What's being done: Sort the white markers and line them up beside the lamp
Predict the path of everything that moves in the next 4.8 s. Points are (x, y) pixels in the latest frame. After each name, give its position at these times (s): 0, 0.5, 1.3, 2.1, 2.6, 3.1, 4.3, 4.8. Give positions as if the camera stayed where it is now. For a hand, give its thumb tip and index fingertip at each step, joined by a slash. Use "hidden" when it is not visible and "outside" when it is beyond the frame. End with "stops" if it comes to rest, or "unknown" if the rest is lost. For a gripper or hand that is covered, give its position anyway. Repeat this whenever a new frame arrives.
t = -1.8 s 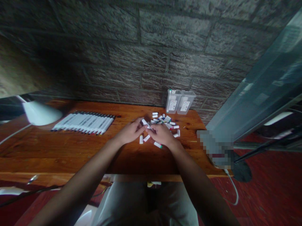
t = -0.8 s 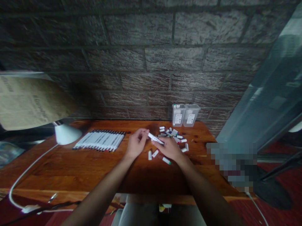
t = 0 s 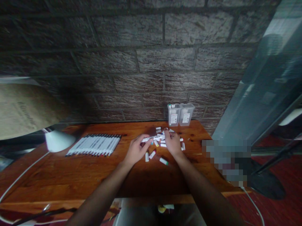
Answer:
white marker with red tip: (154, 137) (152, 141) (151, 141) (154, 142) (145, 130) hidden (149, 134) (153, 136)
left hand: (150, 140)/(150, 139) (151, 144)/(151, 148) (149, 143)/(150, 147) (149, 142)/(148, 148) (141, 132)/(142, 138) unknown
right hand: (165, 129)/(166, 141) (165, 130)/(167, 141) (163, 130)/(163, 142) (168, 129)/(170, 139) (162, 130)/(166, 138) (159, 135)/(159, 135) (156, 133)/(153, 135) (157, 133)/(156, 136)

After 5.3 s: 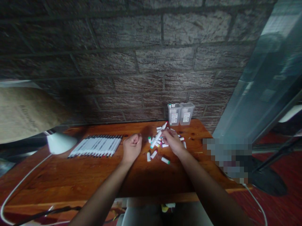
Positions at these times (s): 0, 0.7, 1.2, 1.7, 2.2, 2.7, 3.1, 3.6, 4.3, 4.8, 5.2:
white marker with red tip: (159, 134) (156, 138) (157, 136) (156, 141) (157, 144) (157, 145) (158, 145) (158, 147) stops
left hand: (141, 136)/(135, 144) (148, 138)/(149, 143) (149, 139)/(142, 148) (150, 141)/(142, 148) (154, 146)/(147, 152) (155, 147)/(148, 154) (155, 148)/(152, 154) stops
right hand: (162, 131)/(162, 135) (156, 135)/(154, 138) (155, 138)/(154, 138) (153, 142)/(153, 144) (154, 145)/(153, 146) (155, 146)/(153, 148) (155, 146)/(154, 149) (155, 147)/(155, 149) (154, 149)/(155, 151) stops

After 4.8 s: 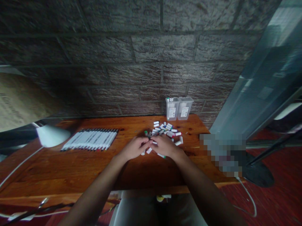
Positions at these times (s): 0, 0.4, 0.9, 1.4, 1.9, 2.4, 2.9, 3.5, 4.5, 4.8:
white marker with red tip: (154, 143) (154, 143) (154, 144) (153, 143) (159, 126) (156, 115) (155, 123) (152, 125) (149, 126) (150, 126)
left hand: (152, 143)/(147, 150) (152, 143)/(147, 149) (152, 144)/(148, 150) (150, 141)/(145, 147) (142, 131)/(138, 138) (131, 120)/(131, 123) (139, 127)/(139, 129) (139, 129)/(139, 126) (142, 130)/(141, 125) (143, 130)/(140, 125)
right hand: (150, 143)/(151, 144) (150, 143)/(150, 145) (150, 145)/(150, 146) (149, 143)/(149, 144) (157, 128)/(157, 126) (154, 118)/(153, 119) (153, 124)/(153, 128) (151, 126)/(150, 127) (148, 129)/(148, 130) (148, 129)/(148, 130)

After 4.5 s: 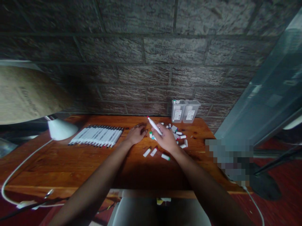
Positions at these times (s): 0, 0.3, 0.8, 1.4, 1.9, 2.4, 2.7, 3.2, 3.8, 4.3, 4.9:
left hand: (147, 130)/(146, 126) (147, 131)/(145, 126) (147, 126)/(145, 124) (151, 124)/(152, 127) (148, 121)/(150, 124) (149, 122)/(150, 123) (148, 121)/(152, 120) (148, 121)/(152, 121) (150, 121)/(153, 124) (151, 122)/(154, 125) (158, 131)/(158, 131)
right hand: (154, 130)/(153, 131) (154, 130)/(153, 131) (155, 128)/(154, 130) (155, 128)/(153, 128) (154, 128)/(153, 130) (154, 127)/(154, 133) (153, 130)/(153, 131) (153, 130)/(152, 134) (151, 135)/(152, 135) (151, 136)/(152, 136) (152, 139)/(151, 137)

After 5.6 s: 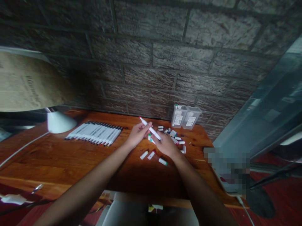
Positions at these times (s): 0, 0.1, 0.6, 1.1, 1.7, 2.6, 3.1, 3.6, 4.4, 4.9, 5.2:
white marker with red tip: (151, 129) (150, 128) (151, 129) (159, 121) (154, 124) (150, 125) (152, 123) (152, 127) (145, 125) stops
left hand: (152, 124)/(152, 128) (151, 123)/(151, 127) (150, 122)/(151, 125) (142, 117)/(139, 130) (148, 121)/(148, 126) (147, 120)/(146, 127) (147, 120)/(144, 128) (148, 120)/(145, 127) (143, 117)/(146, 119) (146, 118)/(149, 120) (146, 119)/(149, 120)
right hand: (153, 136)/(152, 136) (153, 135)/(153, 137) (154, 131)/(153, 135) (161, 126)/(159, 129) (157, 129)/(154, 132) (154, 131)/(157, 140) (157, 129)/(159, 141) (163, 125)/(160, 140) (149, 135)/(152, 142) (147, 139)/(152, 146) (147, 138)/(152, 145)

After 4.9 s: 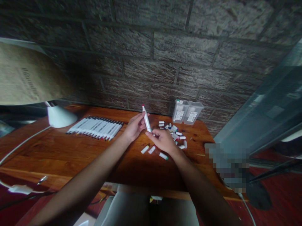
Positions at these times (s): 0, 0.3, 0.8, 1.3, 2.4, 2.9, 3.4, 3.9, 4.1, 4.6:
white marker with red tip: (147, 122) (147, 122) (147, 122) (148, 123) (159, 127) (163, 121) (166, 123) (171, 125) stops
left hand: (147, 113)/(150, 116) (146, 114)/(150, 116) (147, 114)/(150, 116) (149, 115)/(151, 118) (152, 120)/(151, 123) (156, 127)/(158, 128) (157, 129)/(158, 130) (158, 129)/(155, 134) (158, 129)/(152, 136) (158, 129)/(157, 128)
right hand: (147, 134)/(153, 141) (148, 134)/(153, 141) (147, 134)/(152, 141) (147, 136)/(152, 142) (154, 128)/(159, 137) (160, 123)/(159, 128) (165, 118)/(160, 123) (168, 120)/(166, 130) (169, 120)/(168, 130) (169, 120)/(168, 129)

